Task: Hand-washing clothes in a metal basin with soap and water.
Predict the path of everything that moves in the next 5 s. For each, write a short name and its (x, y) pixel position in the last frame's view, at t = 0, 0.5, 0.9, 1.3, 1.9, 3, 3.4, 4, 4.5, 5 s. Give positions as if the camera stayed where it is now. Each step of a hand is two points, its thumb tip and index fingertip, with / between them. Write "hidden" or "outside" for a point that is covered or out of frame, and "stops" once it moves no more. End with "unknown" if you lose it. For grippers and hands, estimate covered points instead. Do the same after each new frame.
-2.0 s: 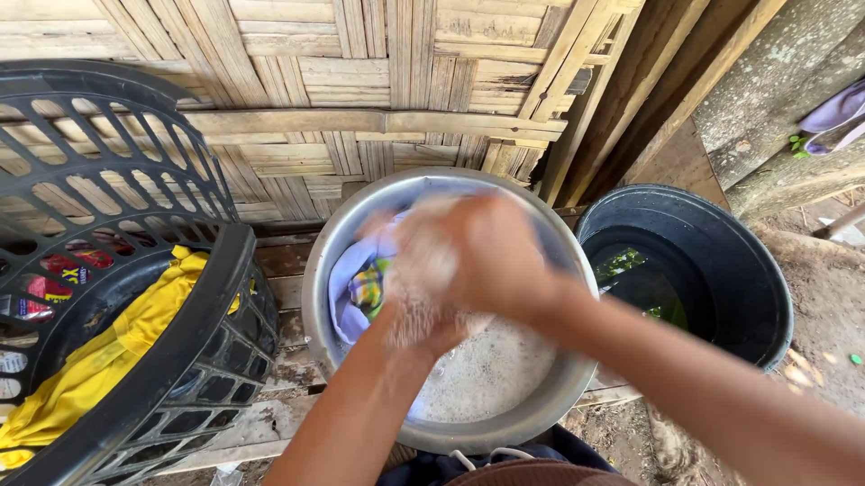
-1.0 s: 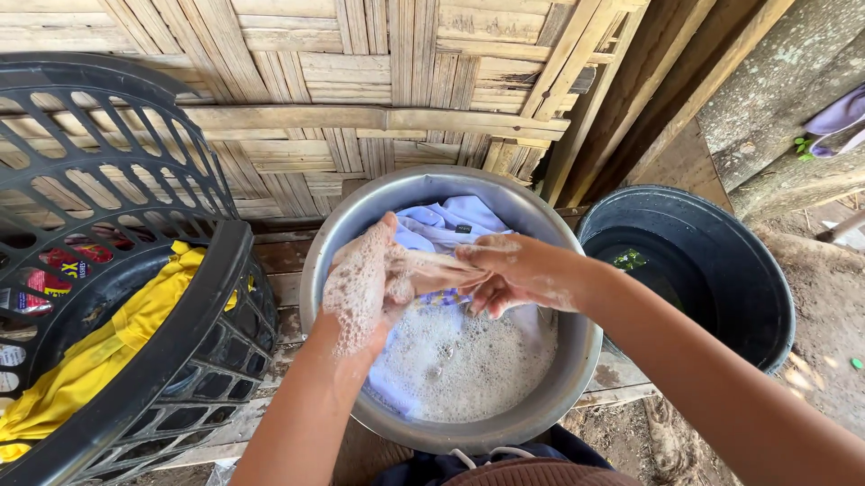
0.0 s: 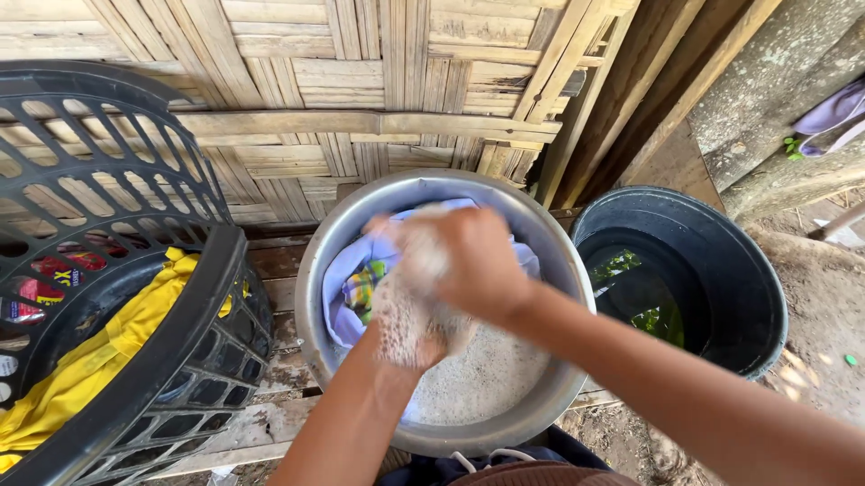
small beige garment: (426, 277) (405, 260) (433, 309) (432, 360) hidden (403, 322) (432, 299) (465, 307) (440, 386) (440, 358)
left hand: (417, 255)/(451, 251) (352, 219)/(364, 250) (391, 300)/(397, 316) (412, 358)/(414, 354) (420, 364)/(409, 356) (433, 243)/(452, 267) (446, 239)/(468, 254) (445, 267)/(449, 302) (417, 375)/(415, 365) (426, 331)/(439, 343)
right hand: (384, 262)/(380, 245) (471, 226)/(455, 230) (475, 275)/(469, 271) (461, 371)/(454, 347) (475, 351)/(471, 350) (387, 286)/(397, 295) (414, 273)/(424, 278) (453, 265)/(455, 281) (464, 385)/(471, 387) (454, 332)/(451, 348)

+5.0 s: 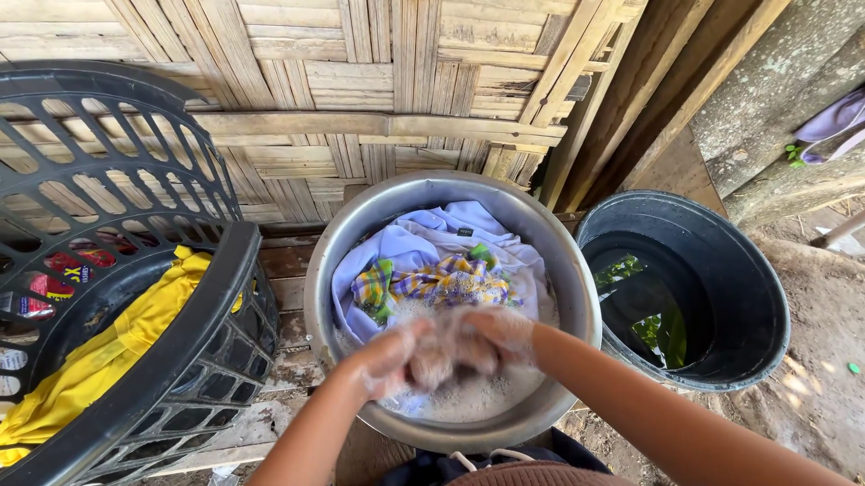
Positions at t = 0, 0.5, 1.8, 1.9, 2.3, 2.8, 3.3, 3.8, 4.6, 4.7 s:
small beige garment: (443, 351) (438, 310) (462, 305) (467, 309) (462, 358) (467, 340) (471, 322) (469, 335) (466, 353) (466, 352)
left hand: (429, 325)/(443, 338) (442, 269)/(455, 271) (415, 277)/(405, 317) (413, 267)/(396, 297) (443, 335)/(417, 365) (422, 358)/(419, 358) (437, 325)/(419, 334) (417, 366)/(418, 366) (449, 351)/(433, 349) (439, 350)/(419, 337)
right hand: (457, 326)/(454, 341) (406, 277)/(410, 276) (514, 227)/(505, 236) (502, 259)/(502, 269) (497, 367)/(491, 355) (479, 384)/(469, 352) (511, 313)/(507, 308) (473, 369)/(467, 346) (488, 351)/(494, 328) (487, 343)/(502, 329)

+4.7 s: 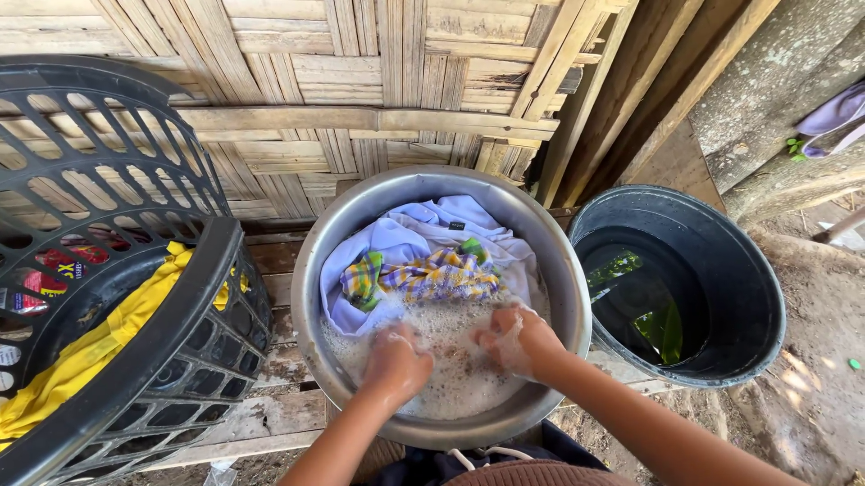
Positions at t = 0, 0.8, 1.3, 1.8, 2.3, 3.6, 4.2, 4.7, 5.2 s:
small beige garment: (456, 355) (443, 339) (435, 329) (410, 302) (441, 312) (409, 307) (438, 303) (447, 352) (438, 330)
left hand: (429, 353)/(410, 339) (422, 330)/(409, 349) (430, 315)/(430, 337) (419, 263)/(445, 262) (415, 277)/(438, 308) (441, 264)/(455, 273) (427, 257)/(440, 275) (451, 353)/(449, 358) (421, 316)/(439, 334)
right hand: (476, 346)/(492, 332) (460, 386)/(461, 385) (424, 313)/(421, 317) (408, 297)/(415, 286) (453, 280)/(448, 296) (376, 311)/(380, 299) (423, 247)/(421, 244) (463, 347)/(470, 335) (449, 286)/(444, 314)

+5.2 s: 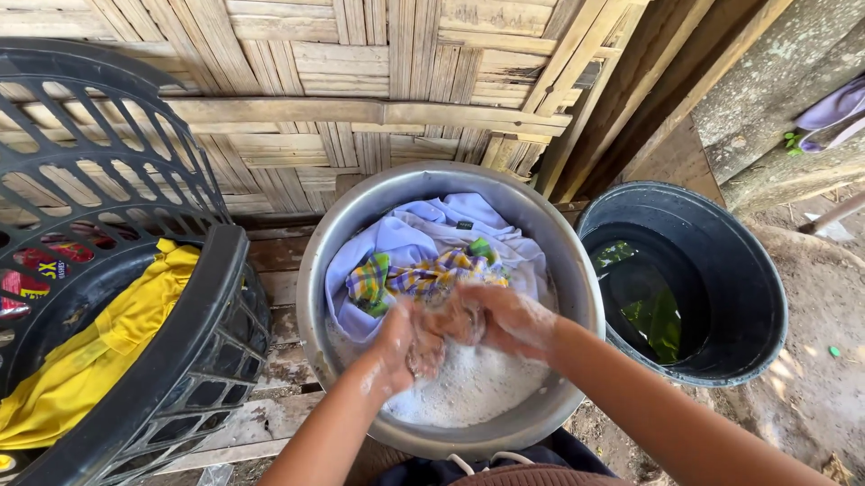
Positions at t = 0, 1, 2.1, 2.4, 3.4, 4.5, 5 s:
small beige garment: (443, 328) (455, 290) (467, 300) (459, 359) (399, 308) (439, 310) (458, 369)
left hand: (424, 313)/(443, 331) (452, 254)/(454, 264) (445, 287)/(439, 310) (431, 348)/(416, 348) (423, 267)/(451, 289) (434, 273)/(447, 292) (431, 374)/(419, 343)
right hand: (457, 285)/(452, 314) (431, 252)/(435, 246) (474, 247)/(472, 291) (458, 332)/(464, 346) (376, 301)/(379, 310) (431, 294)/(437, 279) (471, 376)/(468, 364)

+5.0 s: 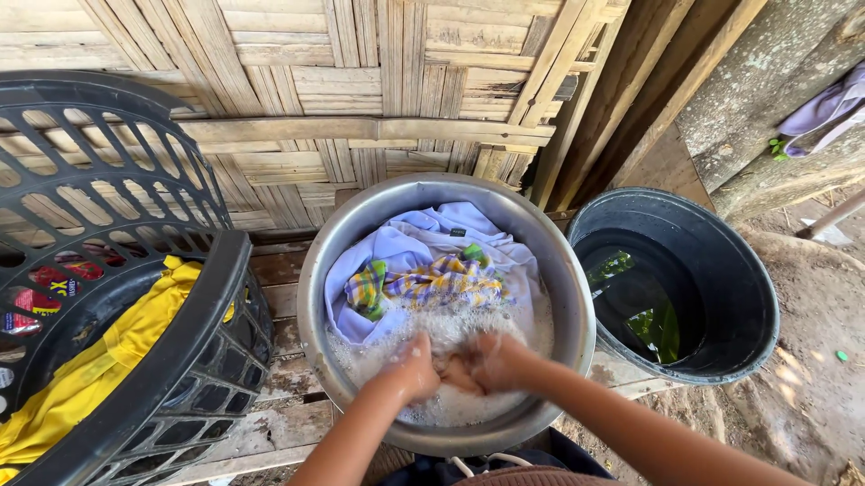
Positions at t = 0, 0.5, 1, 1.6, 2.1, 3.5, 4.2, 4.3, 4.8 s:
small beige garment: (457, 370) (432, 315) (449, 285) (440, 277) (463, 337) (428, 305) (439, 330) (427, 311) (447, 290)
left hand: (430, 374)/(419, 345) (429, 292)/(447, 299) (444, 243)/(465, 246) (442, 234)/(457, 252) (471, 321)/(448, 328) (420, 263)/(454, 277) (418, 304)/(435, 327) (405, 275)/(435, 316) (439, 256)/(446, 263)
right hand: (470, 376)/(468, 365) (435, 298)/(422, 287) (438, 241)/(448, 220) (435, 253)/(439, 246) (483, 353)/(471, 341) (406, 284)/(424, 306) (448, 331)/(437, 329) (429, 305)/(420, 315) (420, 247)/(432, 261)

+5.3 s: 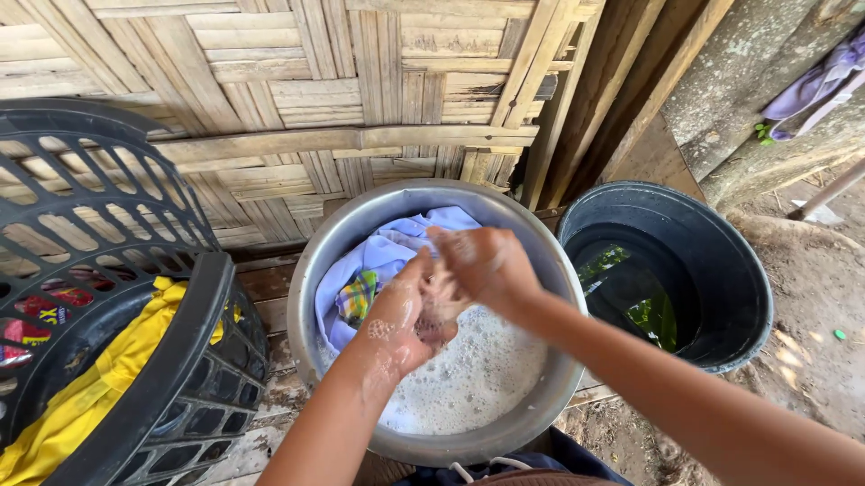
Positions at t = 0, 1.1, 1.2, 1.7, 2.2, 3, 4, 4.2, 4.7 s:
small beige garment: (439, 294) (424, 301) (413, 295) (438, 292) (438, 291) (436, 288) (437, 298) (405, 306) (451, 317)
left hand: (415, 251)/(425, 269) (400, 240)/(417, 267) (400, 229)/(425, 256) (421, 234)/(453, 245) (415, 238)/(437, 256) (381, 243)/(397, 257) (417, 250)/(441, 256) (423, 245)/(457, 267) (416, 266)/(448, 282)
right hand: (431, 244)/(448, 263) (419, 240)/(406, 257) (404, 250)/(399, 269) (421, 234)/(435, 262) (438, 226)/(451, 266) (452, 267)/(441, 278) (402, 255)/(417, 269) (378, 287)/(383, 295) (454, 270)/(445, 276)

